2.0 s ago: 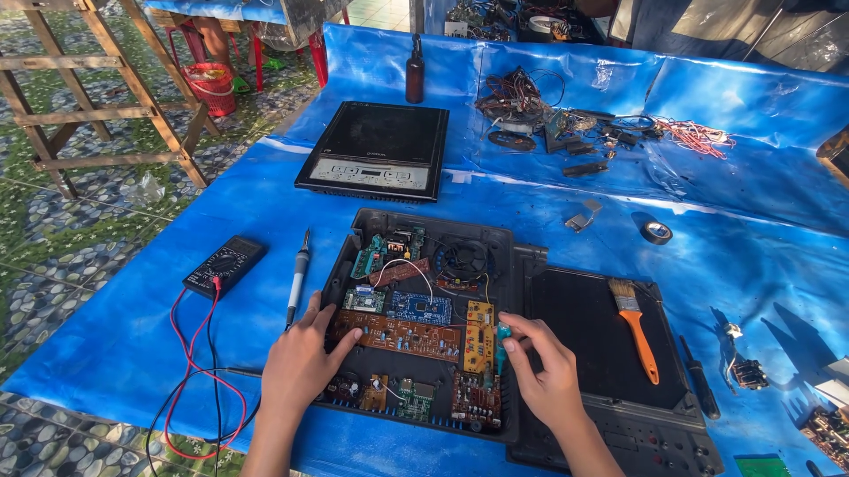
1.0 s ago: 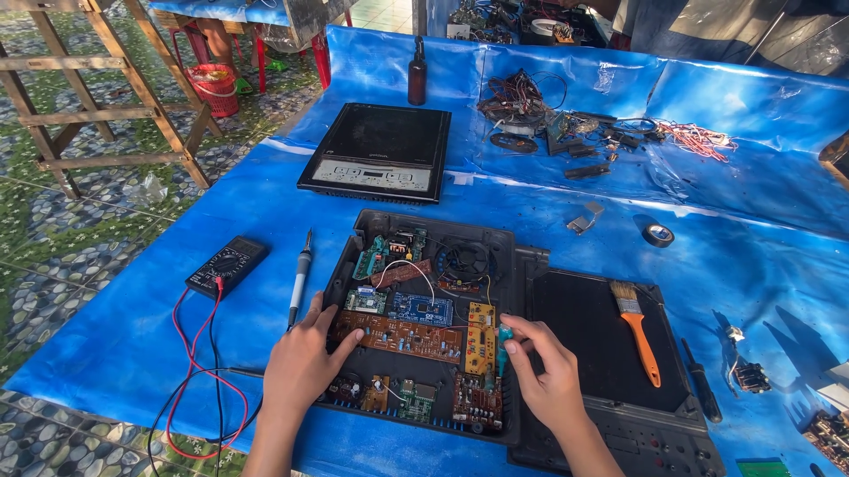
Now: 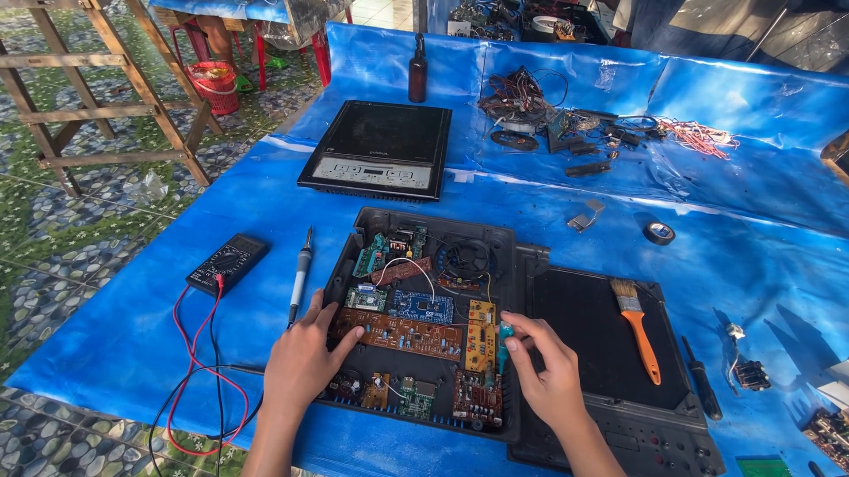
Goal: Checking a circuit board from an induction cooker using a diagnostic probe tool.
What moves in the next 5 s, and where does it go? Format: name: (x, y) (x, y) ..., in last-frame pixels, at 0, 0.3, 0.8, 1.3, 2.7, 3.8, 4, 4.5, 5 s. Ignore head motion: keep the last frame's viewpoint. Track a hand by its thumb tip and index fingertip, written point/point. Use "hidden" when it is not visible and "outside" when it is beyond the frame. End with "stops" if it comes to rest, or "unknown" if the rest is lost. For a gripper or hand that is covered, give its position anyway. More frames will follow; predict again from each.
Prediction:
teal probe tool: (504, 344) (504, 344) (504, 344) (503, 346) (526, 340) stops
right hand: (511, 344)/(505, 317) (511, 344)/(506, 317) (511, 344)/(505, 316) (511, 345)/(507, 316) (547, 325)/(529, 307) (543, 330)/(530, 307) stops

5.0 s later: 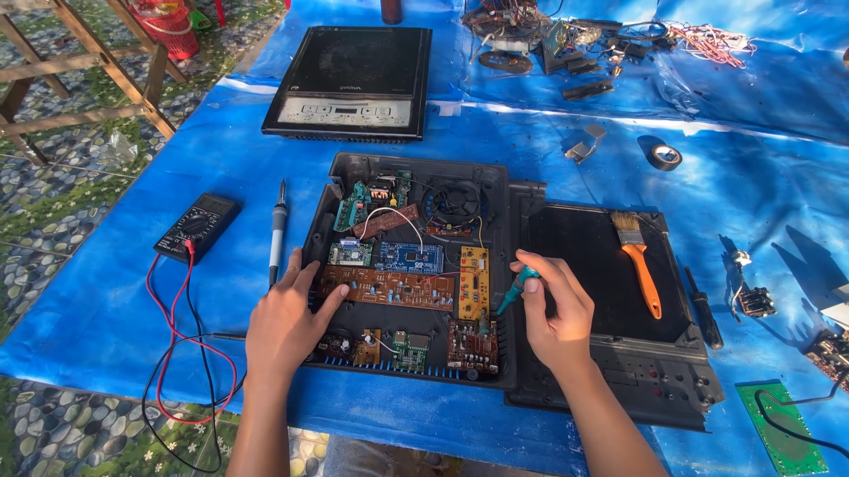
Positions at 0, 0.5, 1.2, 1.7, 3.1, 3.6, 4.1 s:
teal probe tool: (516, 288) (510, 290) (511, 289) (501, 295) (496, 302) (500, 302) (505, 299)
right hand: (534, 279)/(519, 255) (523, 282)/(509, 256) (512, 283)/(509, 258) (507, 292)/(498, 266) (503, 300)/(492, 281) (505, 298)/(498, 280) (508, 295)/(501, 278)

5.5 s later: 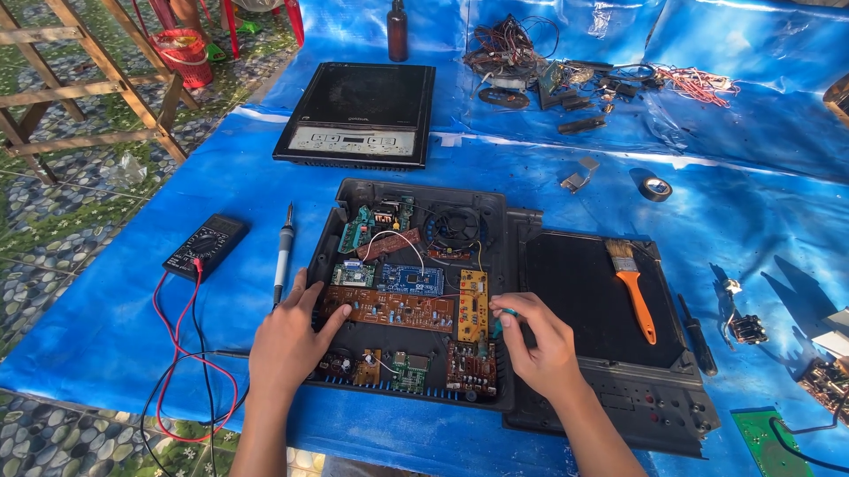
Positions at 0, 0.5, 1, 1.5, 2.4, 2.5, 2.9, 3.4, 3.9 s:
right hand: (504, 319)/(495, 303) (505, 320)/(496, 305) (504, 319)/(495, 304) (504, 321)/(492, 306) (514, 308)/(494, 302) (516, 307)/(497, 302) (526, 301)/(512, 293) stops

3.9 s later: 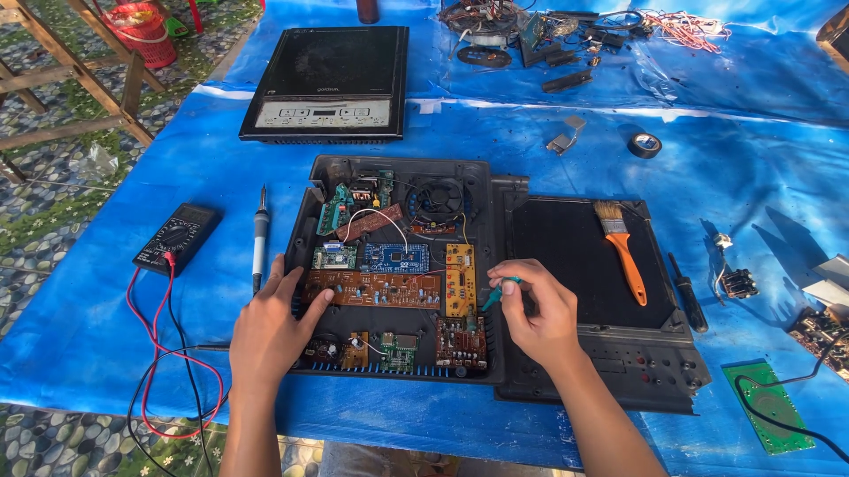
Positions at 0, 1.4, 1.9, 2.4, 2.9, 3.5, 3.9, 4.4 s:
right hand: (509, 276)/(495, 268) (503, 279)/(487, 271) (495, 283)/(478, 275) (493, 283)/(477, 275) (516, 274)/(504, 264) (493, 280)/(479, 271) (493, 286)/(481, 273) (490, 291)/(481, 277)

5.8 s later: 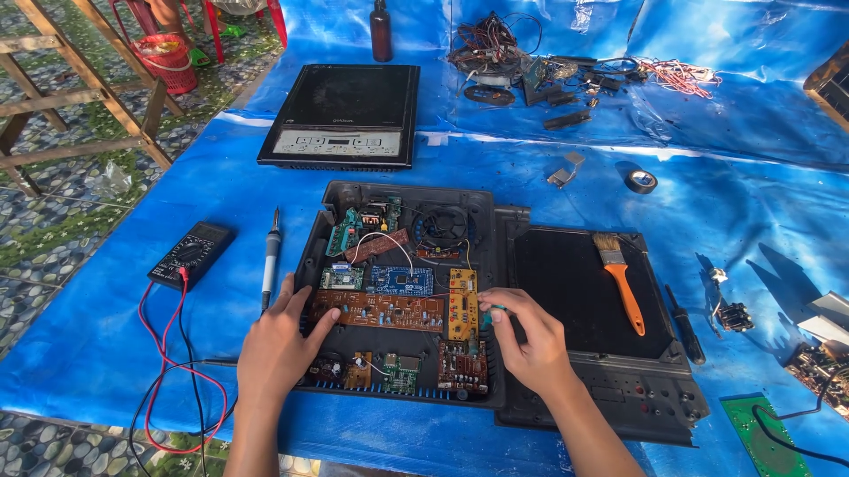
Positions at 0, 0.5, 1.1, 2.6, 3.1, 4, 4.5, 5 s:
right hand: (495, 315)/(485, 299) (495, 314)/(484, 299) (495, 312)/(484, 298) (498, 311)/(485, 297) (497, 314)/(485, 297) (497, 311)/(484, 296) (502, 306)/(490, 290) (511, 302)/(499, 290)

